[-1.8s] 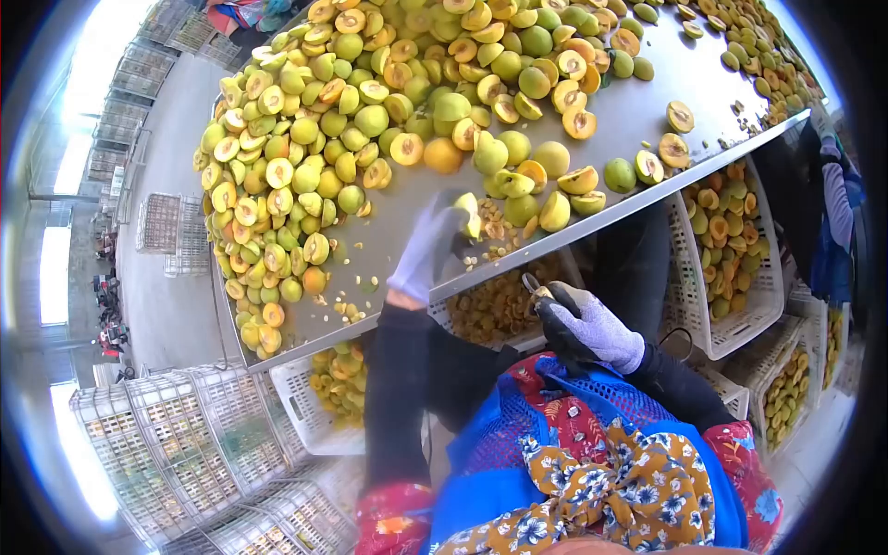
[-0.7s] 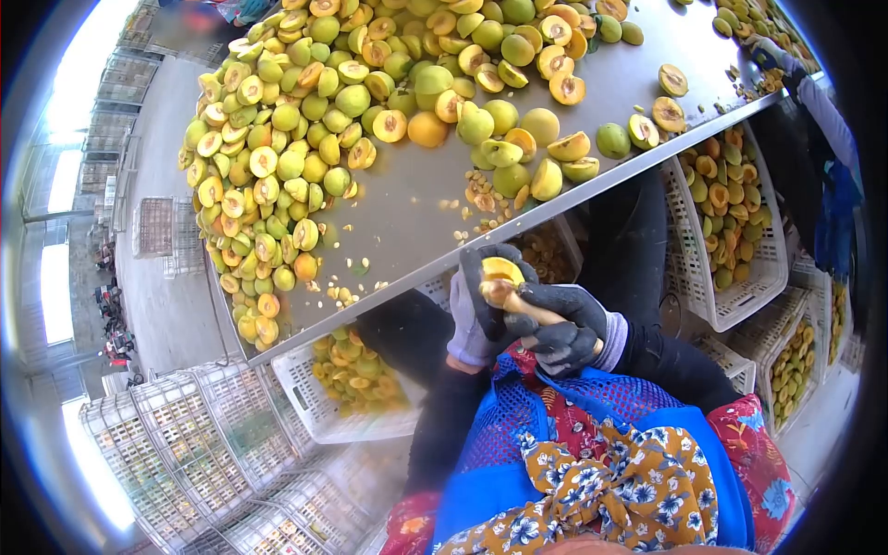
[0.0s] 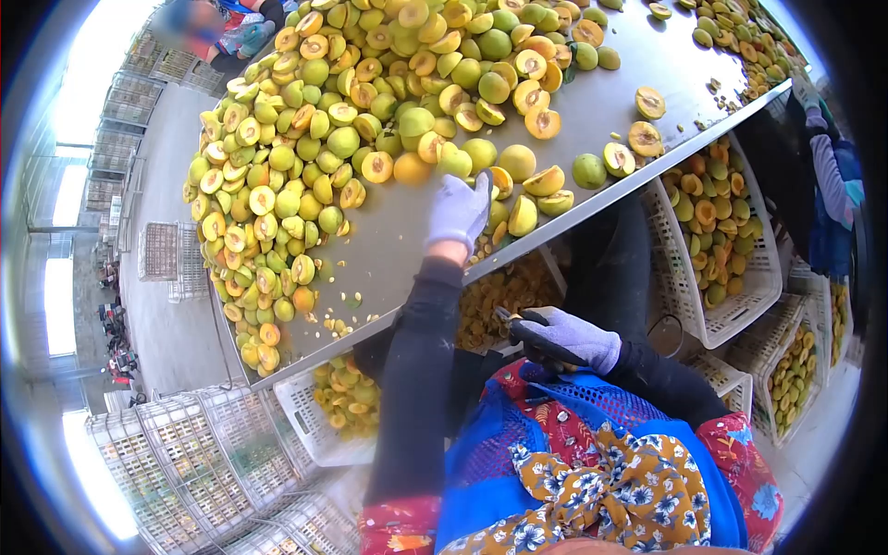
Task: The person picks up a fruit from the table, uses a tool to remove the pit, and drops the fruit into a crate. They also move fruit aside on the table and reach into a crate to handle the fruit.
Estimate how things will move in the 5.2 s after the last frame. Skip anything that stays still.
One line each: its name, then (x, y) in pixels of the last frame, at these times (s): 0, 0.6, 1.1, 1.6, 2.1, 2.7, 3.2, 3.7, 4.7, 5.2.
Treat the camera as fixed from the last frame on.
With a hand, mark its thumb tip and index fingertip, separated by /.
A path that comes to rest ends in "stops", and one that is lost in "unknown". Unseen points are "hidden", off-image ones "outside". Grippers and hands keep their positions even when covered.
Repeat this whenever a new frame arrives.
wooden-handled pitting tool: (509, 319) (508, 305) hidden hidden hidden hidden (514, 329) (489, 350) (514, 403) (508, 417)
yellow-green fruit half: (481, 187) (486, 294) (581, 327) hidden hidden hidden hidden hidden hidden hidden
yellow-green fruit half: (495, 214) (495, 214) (495, 214) (495, 214) (495, 214) (495, 214) (479, 223) (465, 327) (497, 346) (497, 332)
left hand: (472, 186)/(458, 184) (462, 273)/(481, 263) (637, 290)/(623, 264) (739, 409)/(743, 382) (717, 381)/(717, 351) (352, 370)/(325, 363) (480, 246)/(485, 203) (425, 325)/(467, 313) (476, 356)/(495, 347) (464, 334)/(492, 328)
right hand: (514, 325)/(516, 344) (508, 325)/(521, 304) (576, 339)/(570, 341) (597, 349)/(592, 342) (581, 338)/(578, 331) (504, 351)/(515, 345) (511, 336)/(521, 342) (494, 370)/(504, 348) (500, 399)/(498, 404) (507, 390)/(496, 425)

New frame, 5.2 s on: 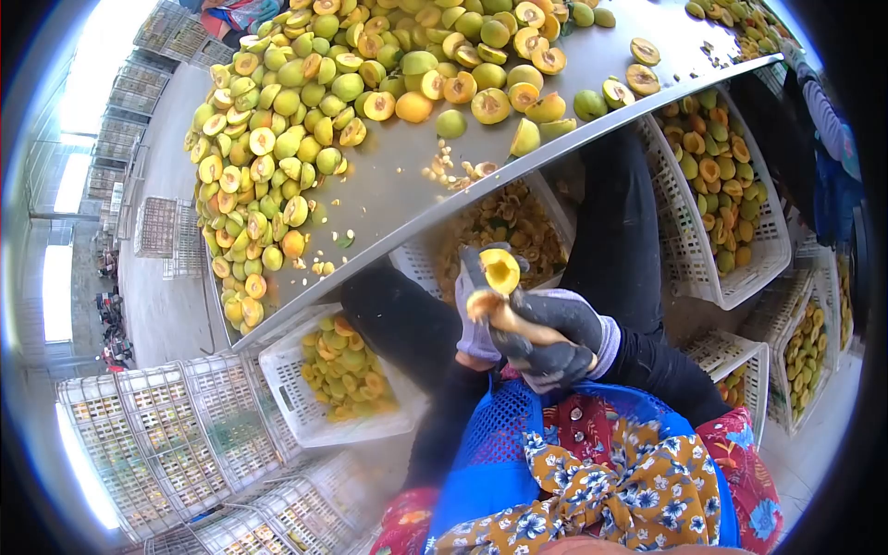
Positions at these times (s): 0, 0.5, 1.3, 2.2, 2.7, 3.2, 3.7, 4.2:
wooden-handled pitting tool: (519, 323) (507, 257) (510, 252) (535, 287) (533, 266) (525, 265) (516, 247) (502, 274)
green fruit half: (451, 123) (451, 123) (483, 244) (503, 260) (433, 284) hidden hidden hidden
yellow-green fruit half with leaf: (524, 137) (524, 137) (524, 137) (524, 137) (524, 137) (531, 130) (468, 224) (484, 264)
left hand: (463, 255)/(495, 252) (389, 173)/(367, 161) (441, 205)/(487, 215) (480, 228)/(503, 242) (415, 271)/(400, 254) (510, 136)/(536, 121) (441, 201)/(466, 200) (442, 244)/(472, 232)
right hand: (516, 287)/(504, 336) (504, 259)/(506, 236) (516, 275)/(530, 257) (523, 261)/(527, 298) (535, 246)/(530, 286) (535, 266)/(539, 299) (520, 268)/(528, 252) (502, 293)/(514, 276)

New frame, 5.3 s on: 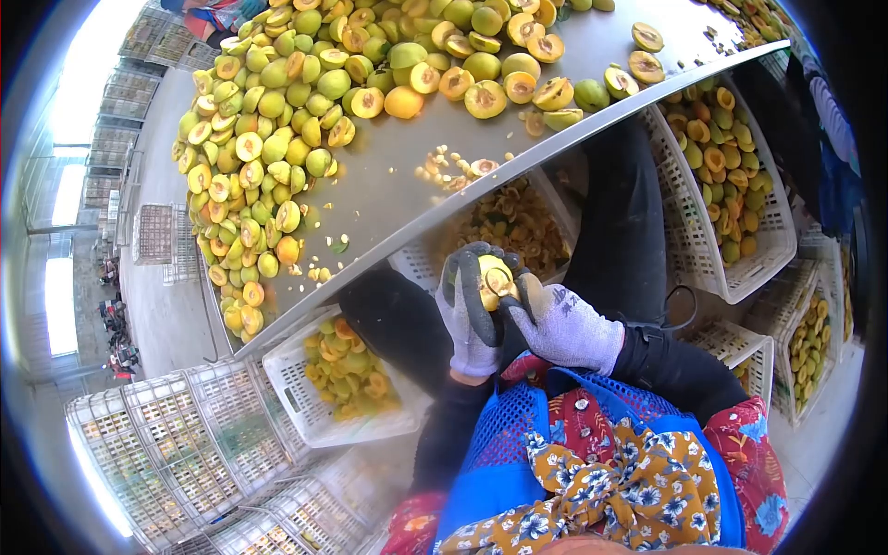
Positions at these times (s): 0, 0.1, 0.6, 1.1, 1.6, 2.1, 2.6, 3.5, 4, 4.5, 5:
wooden-handled pitting tool: (509, 290) (510, 290) (535, 325) (535, 312) (530, 304) (499, 294) (510, 272) (470, 240) (463, 261) (470, 256) (475, 269)
yellow-green fruit half with leaf: (494, 280) (496, 281) (511, 279) (515, 279) (513, 272) (386, 313) hidden hidden hidden hidden hidden
yellow fruit half: hidden hidden hidden hidden hidden hidden hidden (419, 241) (444, 248) (451, 241) (457, 237)
left hand: (467, 262)/(491, 253) (475, 262)/(488, 252) (499, 264)/(506, 260) (508, 266)/(525, 264) (498, 254)/(525, 255) (394, 310)/(377, 292) (264, 237)/(261, 247) (395, 236)/(416, 223) (418, 237)/(436, 229) (421, 228)/(444, 224) (434, 233)/(444, 223)
right hand: (507, 310)/(525, 295) (508, 309)/(524, 296) (520, 301)/(516, 324) (532, 288)/(528, 318) (527, 282)/(526, 314) (503, 287)/(494, 294) (509, 285)/(506, 262) (472, 258)/(485, 243) (464, 284)/(474, 271) (471, 274)/(492, 262) (462, 289)/(467, 284)

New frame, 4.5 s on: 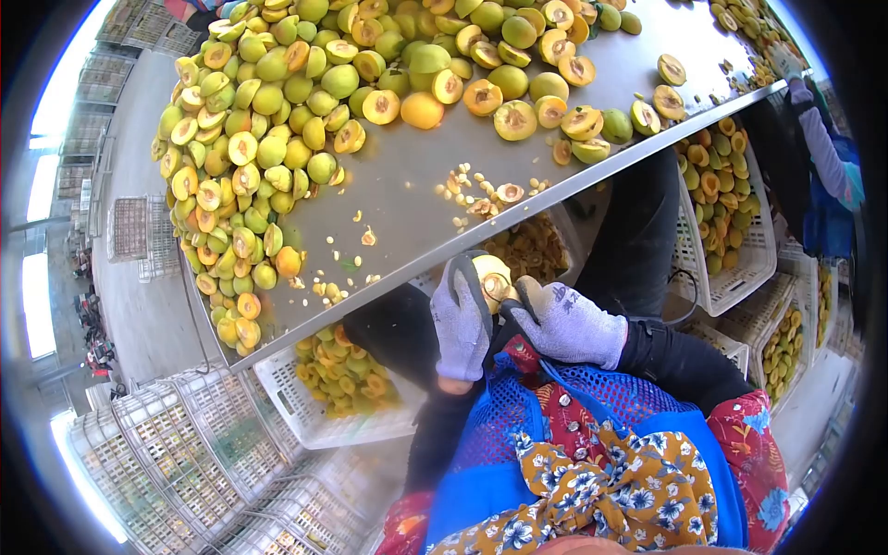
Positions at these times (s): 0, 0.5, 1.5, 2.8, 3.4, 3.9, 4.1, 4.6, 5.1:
wooden-handled pitting tool: (508, 294) (524, 317) (539, 313) (538, 10) outside (436, 40) (431, 73) (487, 267) (500, 313)
yellow fruit half: (490, 279) (496, 275) (522, 277) hidden hidden hidden hidden hidden hidden
heap of halved fruit: (340, 62) (340, 62) (340, 62) (373, 43) (378, 72) (375, 105) (354, 99) (353, 128) (353, 128)
yellow-orange fruit half: hidden hidden hidden hidden hidden hidden (328, 146) (431, 269) (477, 309)
left hand: (461, 266)/(480, 259) (474, 272)/(482, 259) (530, 280)/(516, 258) (306, 145)/(292, 141) (313, 43)/(292, 42) (359, 119)/(355, 118) (351, 151)/(326, 122) (425, 268)/(423, 237) (450, 306)/(476, 276)
right hand: (511, 313)/(527, 299) (519, 341)/(512, 327) (537, 292)/(547, 322) (535, 19)/(539, 12) outside (441, 48)/(436, 39) (440, 80)/(429, 70) (497, 296)/(505, 265) (506, 338)/(522, 314)

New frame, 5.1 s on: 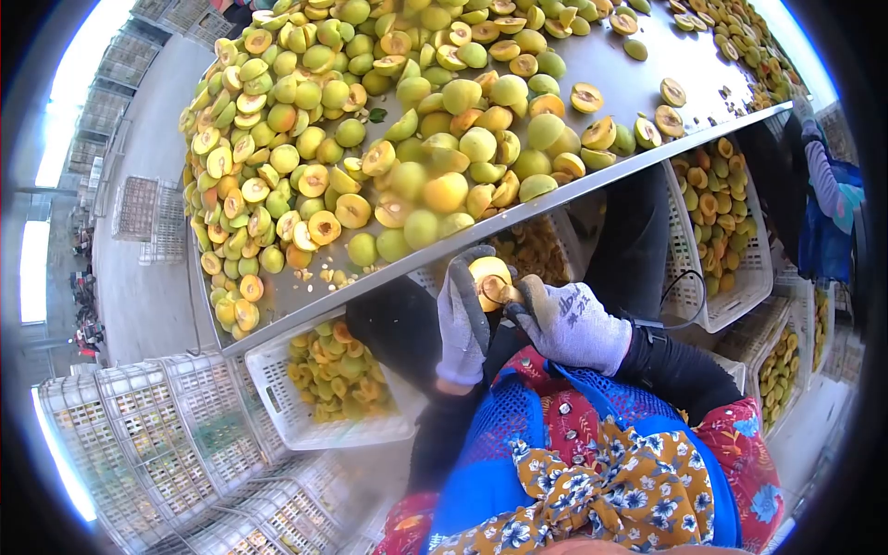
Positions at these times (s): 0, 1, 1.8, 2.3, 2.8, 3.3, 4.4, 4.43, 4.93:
wooden-handled pitting tool: (509, 293) (550, 301) (523, 279) (518, 293) (549, 306) (523, 279) (504, 303) (505, 303) (514, 303)
yellow-orange fruit half: (488, 282) (449, 284) hidden hidden hidden hidden hidden hidden hidden
yellow-green fruit half: (393, 246) (393, 246) (436, 247) (498, 286) (498, 282) hidden hidden hidden hidden
yellow-green fruit half: (422, 229) (422, 229) (422, 229) (422, 229) (422, 229) (387, 239) (478, 288) (480, 286) (503, 282)
left hand: (465, 272)/(488, 254) (420, 277)/(452, 269) (412, 239)/(435, 228) (481, 266)/(493, 258) (485, 273)/(493, 264) (411, 233)/(377, 233) (441, 287)/(461, 264) (446, 288)/(464, 264) (467, 278)/(483, 262)
right hand: (514, 317)/(530, 296) (552, 280)/(554, 322) (532, 298)/(533, 288) (524, 316)/(536, 299) (555, 283)/(554, 320) (537, 280)/(541, 314) (512, 325)/(521, 309) (511, 326)/(520, 310) (513, 305)/(510, 333)

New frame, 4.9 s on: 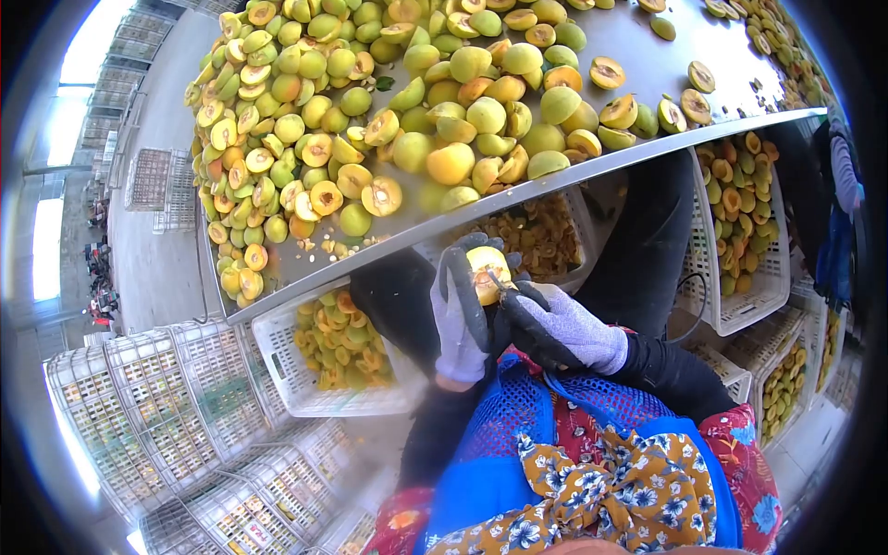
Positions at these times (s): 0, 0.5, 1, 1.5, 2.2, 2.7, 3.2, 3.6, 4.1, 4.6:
wooden-handled pitting tool: (509, 290) (536, 311) (539, 313) (538, 298) (539, 282) (523, 265) (509, 280) (534, 298) (548, 300) (552, 297)
yellow-green fruit half: (487, 272) (513, 277) (521, 283) (519, 264) (339, 306) hidden hidden hidden hidden hidden
yellow fruit half: (382, 196) (382, 196) (382, 196) (382, 196) (382, 196) (390, 200) (496, 262) (521, 261) (541, 263) (491, 264)
left hand: (460, 260)/(480, 243) (494, 263)/(509, 256) (492, 268)/(525, 263) (489, 247)/(516, 243) (349, 298)/(322, 298) (394, 201)/(370, 187) (462, 250)/(479, 240) (486, 249)/(500, 245) (502, 250)/(527, 240) (461, 260)/(479, 251)
right hand: (507, 293)/(504, 321) (534, 286)/(554, 329) (541, 293)/(543, 324) (540, 280)/(542, 308) (547, 269)/(539, 299) (528, 276)/(528, 293) (517, 304)/(525, 288) (535, 279)/(539, 321) (547, 282)/(550, 314) (562, 281)/(546, 318)

